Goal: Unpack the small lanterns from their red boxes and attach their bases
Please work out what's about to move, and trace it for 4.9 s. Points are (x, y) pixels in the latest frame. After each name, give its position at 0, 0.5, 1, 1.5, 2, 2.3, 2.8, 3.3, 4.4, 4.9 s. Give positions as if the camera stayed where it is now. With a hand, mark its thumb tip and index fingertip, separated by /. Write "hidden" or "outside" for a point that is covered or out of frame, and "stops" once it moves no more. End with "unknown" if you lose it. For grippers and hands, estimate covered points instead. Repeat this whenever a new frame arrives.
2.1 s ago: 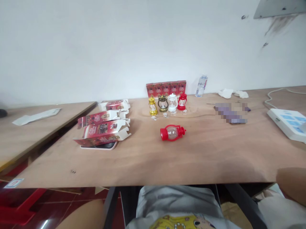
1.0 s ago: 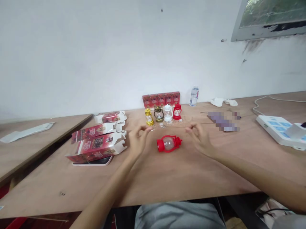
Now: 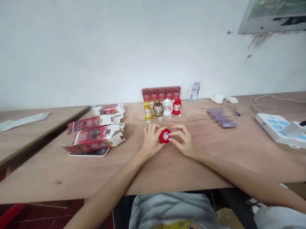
red mini lantern: (164, 135) (165, 136) (156, 130) (158, 131) stops
small white base cover: (166, 135) (167, 136) (158, 129) (160, 131) (160, 131) hidden hidden hidden (168, 126) (181, 115)
left hand: (168, 138)/(166, 129) (166, 138)/(167, 130) (156, 133)/(156, 123) (159, 135)/(159, 125) stops
right hand: (172, 138)/(170, 134) (169, 137)/(170, 139) (189, 117)/(189, 118) (190, 115)/(190, 112) (164, 127)/(163, 125) (162, 132)/(159, 132) (163, 133)/(158, 133) (162, 132)/(160, 133) (168, 128)/(169, 128) (183, 117)/(180, 118)

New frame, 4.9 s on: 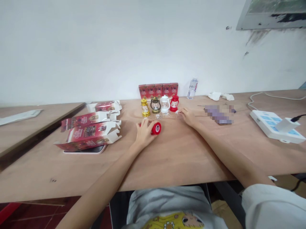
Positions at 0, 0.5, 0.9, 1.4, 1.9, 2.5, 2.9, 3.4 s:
right hand: (181, 114)/(178, 115) (182, 113)/(180, 109) (162, 130)/(157, 131) (162, 130)/(160, 132) (162, 131)/(160, 132) (162, 131)/(160, 132) (162, 128)/(160, 128) (160, 125)/(159, 127)

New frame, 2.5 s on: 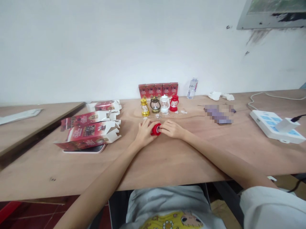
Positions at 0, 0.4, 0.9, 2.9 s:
red mini lantern: (155, 130) (155, 127) (154, 126) (147, 120)
left hand: (157, 133)/(159, 123) (157, 131)/(157, 120) (155, 130)/(155, 119) (152, 124)/(147, 119)
right hand: (162, 130)/(160, 131) (161, 128)/(159, 128) (160, 125)/(159, 126) (178, 105)/(180, 106)

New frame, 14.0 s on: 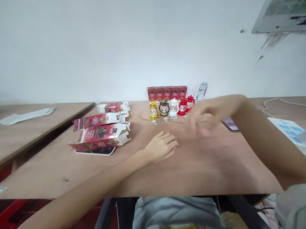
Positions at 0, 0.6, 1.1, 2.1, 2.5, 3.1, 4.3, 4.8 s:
red lantern box: (151, 94) (150, 93) (149, 82) (165, 119) (167, 121) (159, 113) (155, 121) (161, 123)
black mini lantern: hidden hidden hidden hidden hidden (186, 115) (193, 122) (193, 122)
left hand: (176, 148)/(176, 147) (178, 144)/(180, 143) (173, 132)/(175, 133) (157, 119)/(156, 121) (159, 120)/(157, 120) (158, 122)/(145, 113) (165, 132)/(169, 125) (166, 131)/(166, 121)

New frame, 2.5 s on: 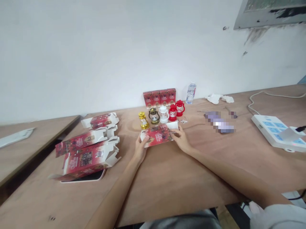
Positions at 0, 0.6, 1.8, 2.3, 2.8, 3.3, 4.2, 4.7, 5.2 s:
red lantern box: (157, 135) (147, 131) (144, 142) (149, 145) (149, 142) (148, 148) (69, 182) (57, 213) (69, 214)
black mini lantern: hidden (177, 124) (183, 134) stops
opened empty red box: (86, 162) (86, 162) (86, 162) (86, 162) (86, 162) (86, 162) (91, 201) (76, 187) (83, 186)
left hand: (149, 136)/(147, 133) (147, 139)/(132, 131) (157, 147)/(160, 140) (157, 147)/(155, 139) (156, 147)/(157, 141) (154, 146)/(155, 143) (76, 184)/(80, 168) (79, 209)/(81, 193) (99, 211)/(97, 186)
right hand: (170, 133)/(169, 133) (190, 120)/(188, 120) (163, 152)/(166, 142) (170, 154)/(171, 148) (168, 153)/(161, 147) (169, 153)/(165, 145) (167, 160)/(157, 161) stops

